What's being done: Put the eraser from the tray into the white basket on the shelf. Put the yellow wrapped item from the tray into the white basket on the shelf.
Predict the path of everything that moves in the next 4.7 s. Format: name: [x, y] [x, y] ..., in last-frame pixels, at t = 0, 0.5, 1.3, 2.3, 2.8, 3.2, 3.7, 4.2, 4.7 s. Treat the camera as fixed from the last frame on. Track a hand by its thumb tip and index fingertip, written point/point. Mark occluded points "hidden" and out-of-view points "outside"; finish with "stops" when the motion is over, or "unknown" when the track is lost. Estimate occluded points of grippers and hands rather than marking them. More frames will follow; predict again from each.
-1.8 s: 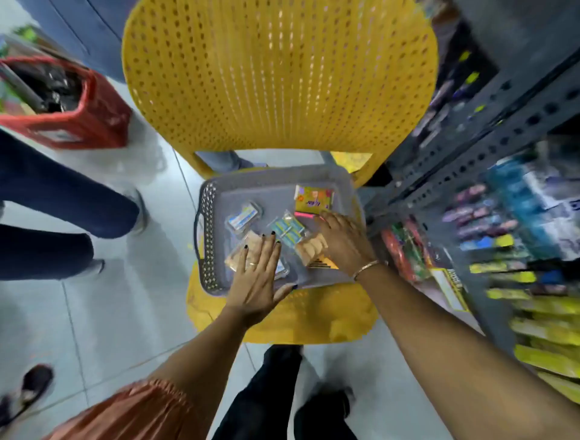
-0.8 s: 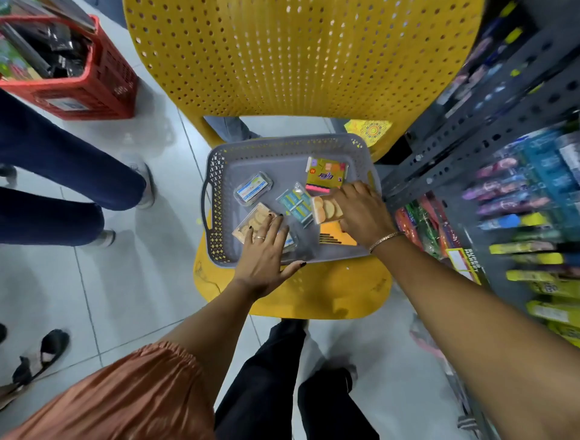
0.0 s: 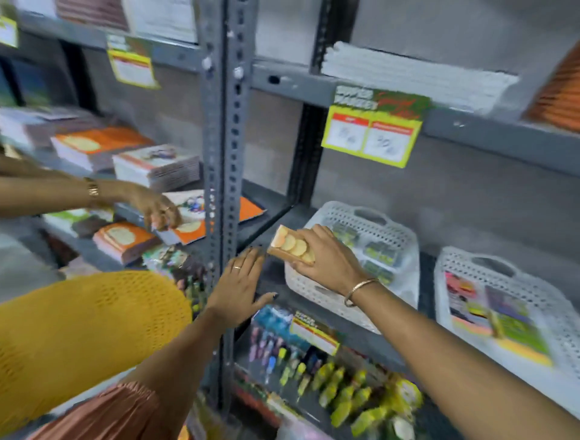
wooden eraser pack with pale discs: [293, 246] [319, 266] stops
orange-yellow sticky note pack: outside outside outside outside outside [167, 427] [249, 291] [482, 275] [499, 351]
left hand: [275, 284]/[254, 270] [287, 297]/[275, 261] [286, 294]/[274, 262] outside outside outside [232, 335]/[214, 313] [423, 346]/[393, 310] [442, 382]/[411, 348]
right hand: [293, 262]/[295, 235] [323, 277]/[328, 259] [306, 252]/[310, 224] outside/[165, 428] outside/[166, 431] outside/[177, 401] [263, 314]/[268, 268] [468, 301]/[484, 257] [490, 372]/[489, 329]

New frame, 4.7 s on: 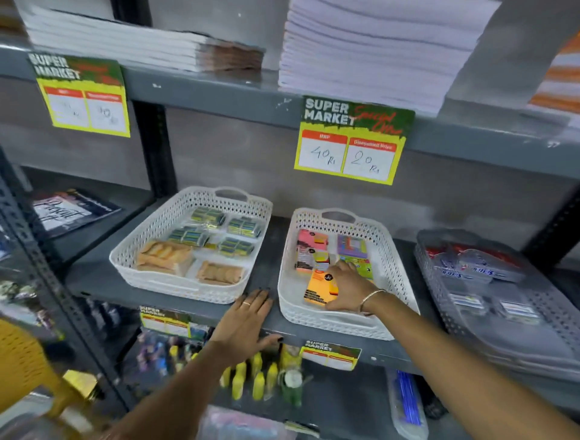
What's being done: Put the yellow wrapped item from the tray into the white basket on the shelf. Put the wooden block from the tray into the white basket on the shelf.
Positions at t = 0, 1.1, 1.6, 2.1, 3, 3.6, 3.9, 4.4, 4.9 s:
wooden block with darker discs: outside outside outside outside outside outside outside outside [140, 230]
left hand: [282, 328]/[267, 307] [239, 352]/[234, 323] outside outside outside outside outside outside [109, 303]/[107, 279]
right hand: [322, 307]/[326, 271] [235, 242]/[234, 221] outside outside outside outside outside outside [160, 248]/[166, 226]

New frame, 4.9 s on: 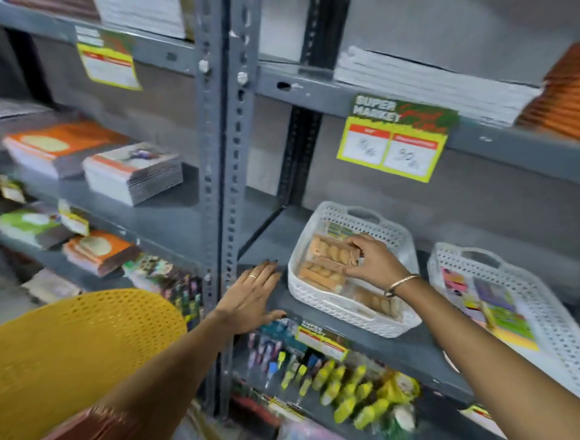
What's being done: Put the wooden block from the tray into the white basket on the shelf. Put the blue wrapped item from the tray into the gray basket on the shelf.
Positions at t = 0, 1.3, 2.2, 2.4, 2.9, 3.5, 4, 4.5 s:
wooden block with darker discs: [333, 252] hidden hidden hidden hidden hidden [389, 297] [389, 297]
clear box with blue label: outside outside outside outside outside [207, 433] [436, 350] outside
left hand: [284, 314]/[269, 285] [251, 334]/[239, 301] outside outside outside outside [398, 427]/[345, 367] outside
right hand: [341, 271]/[343, 249] [278, 276]/[277, 248] outside outside outside [228, 437]/[222, 413] [442, 375]/[433, 334] outside

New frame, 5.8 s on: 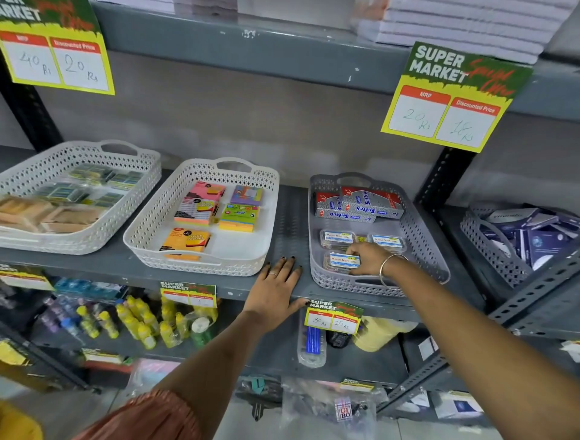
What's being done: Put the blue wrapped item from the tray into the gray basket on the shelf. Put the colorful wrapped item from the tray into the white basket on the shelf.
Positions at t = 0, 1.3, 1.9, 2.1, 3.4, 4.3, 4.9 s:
clear box with blue label: [343, 261] hidden hidden hidden hidden hidden [326, 257]
colorful yellow and pink note pack: outside outside outside outside outside [28, 185] [169, 202]
left hand: [308, 294]/[300, 259] outside outside outside outside outside [22, 306]/[30, 274]
right hand: [349, 273]/[348, 259] outside outside outside outside [21, 206]/[44, 171] [153, 224]/[185, 191]

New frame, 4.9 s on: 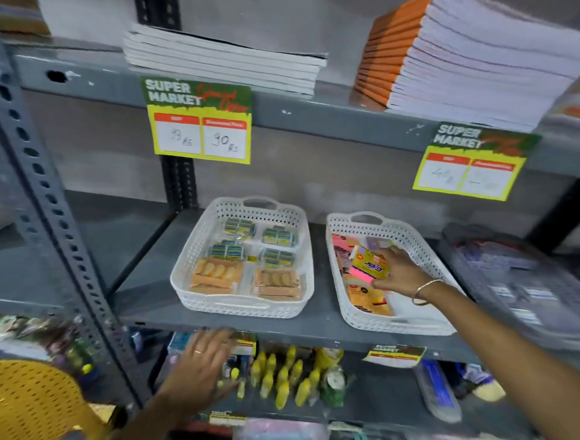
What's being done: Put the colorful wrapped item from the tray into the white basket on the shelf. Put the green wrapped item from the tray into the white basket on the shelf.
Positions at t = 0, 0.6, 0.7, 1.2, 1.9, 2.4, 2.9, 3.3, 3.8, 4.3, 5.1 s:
colorful yellow and pink note pack: [370, 264] [411, 296] [409, 300] [409, 301] hidden hidden hidden hidden hidden hidden hidden
green striped wrapped pack: outside outside outside outside outside outside outside outside outside [87, 349] [280, 243]
left hand: [248, 377]/[238, 340] [343, 346]/[325, 322] [343, 344]/[325, 323] [342, 340]/[324, 318] [216, 436]/[201, 381] outside outside outside outside [91, 409]/[58, 389] [187, 330]/[170, 299]
right hand: [368, 287]/[374, 252] [420, 315]/[412, 280] [418, 317]/[408, 283] [413, 314]/[404, 279] [181, 301]/[165, 266] outside outside outside outside [108, 362]/[96, 328] [287, 258]/[287, 235]

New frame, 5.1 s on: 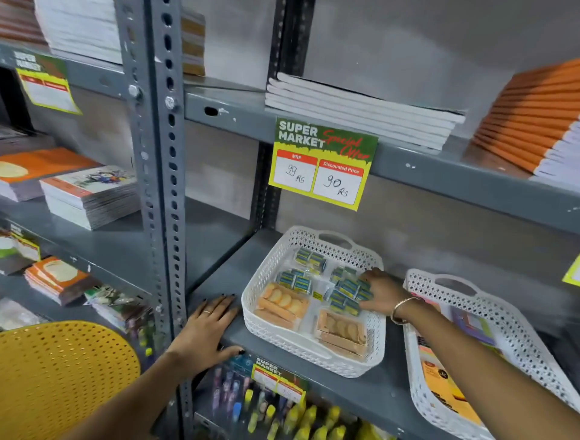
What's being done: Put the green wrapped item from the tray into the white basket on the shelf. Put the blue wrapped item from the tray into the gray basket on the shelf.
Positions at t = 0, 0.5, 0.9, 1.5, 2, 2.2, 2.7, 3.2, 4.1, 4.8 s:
green striped wrapped pack: [352, 289] [337, 297] stops
clear box with blue label: outside outside outside outside outside outside outside outside outside [470, 338]
left hand: [242, 352]/[233, 313] [243, 349]/[236, 309] [242, 349]/[233, 312] [241, 347]/[237, 299] outside/[95, 423] outside outside outside outside [415, 430]/[383, 371]
right hand: [356, 307]/[359, 282] [339, 311]/[346, 292] [339, 310]/[339, 285] [324, 299]/[326, 271] [140, 321]/[135, 304] [76, 422]/[64, 406] outside outside outside/[103, 434] [470, 357]/[466, 326]

